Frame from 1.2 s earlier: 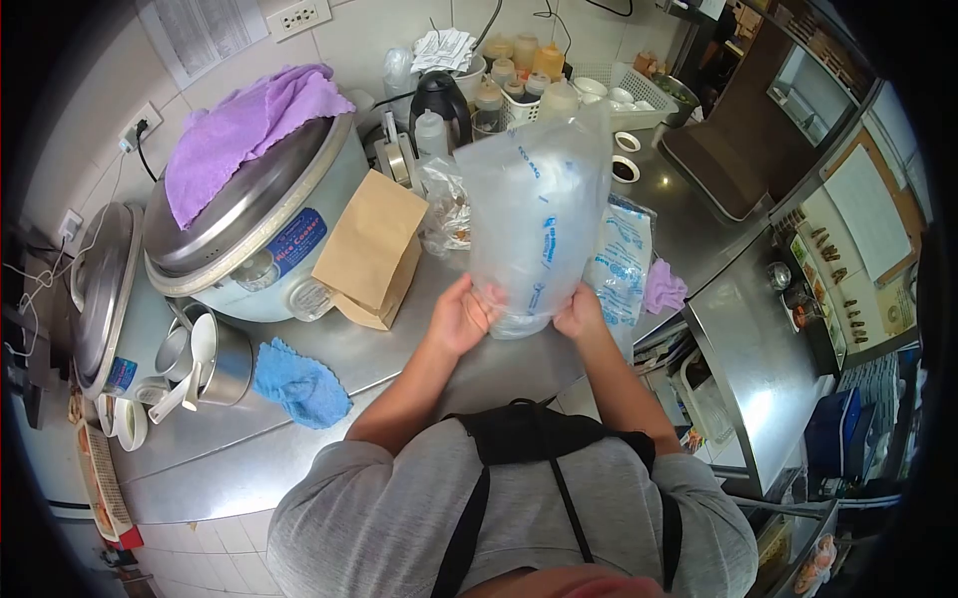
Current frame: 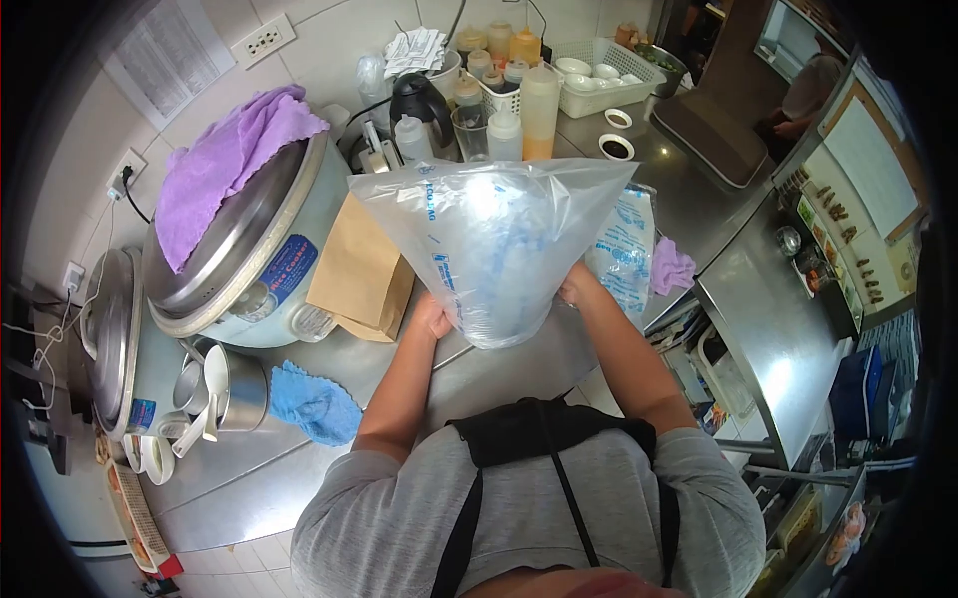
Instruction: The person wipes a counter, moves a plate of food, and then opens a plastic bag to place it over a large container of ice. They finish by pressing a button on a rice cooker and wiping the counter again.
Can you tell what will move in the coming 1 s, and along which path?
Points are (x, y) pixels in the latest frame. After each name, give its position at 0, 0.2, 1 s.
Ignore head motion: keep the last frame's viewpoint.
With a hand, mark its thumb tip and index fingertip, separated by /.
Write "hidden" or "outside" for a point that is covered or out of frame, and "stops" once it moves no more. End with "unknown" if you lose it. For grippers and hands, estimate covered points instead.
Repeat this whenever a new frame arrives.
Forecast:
large translucent plastic bag with blue print: (494, 242) (488, 237) (469, 228)
left hand: (452, 273)/(467, 270) (452, 282)/(461, 275) (451, 312)/(453, 307)
right hand: (535, 248)/(527, 246) (569, 243)/(566, 239) (631, 340)/(646, 336)

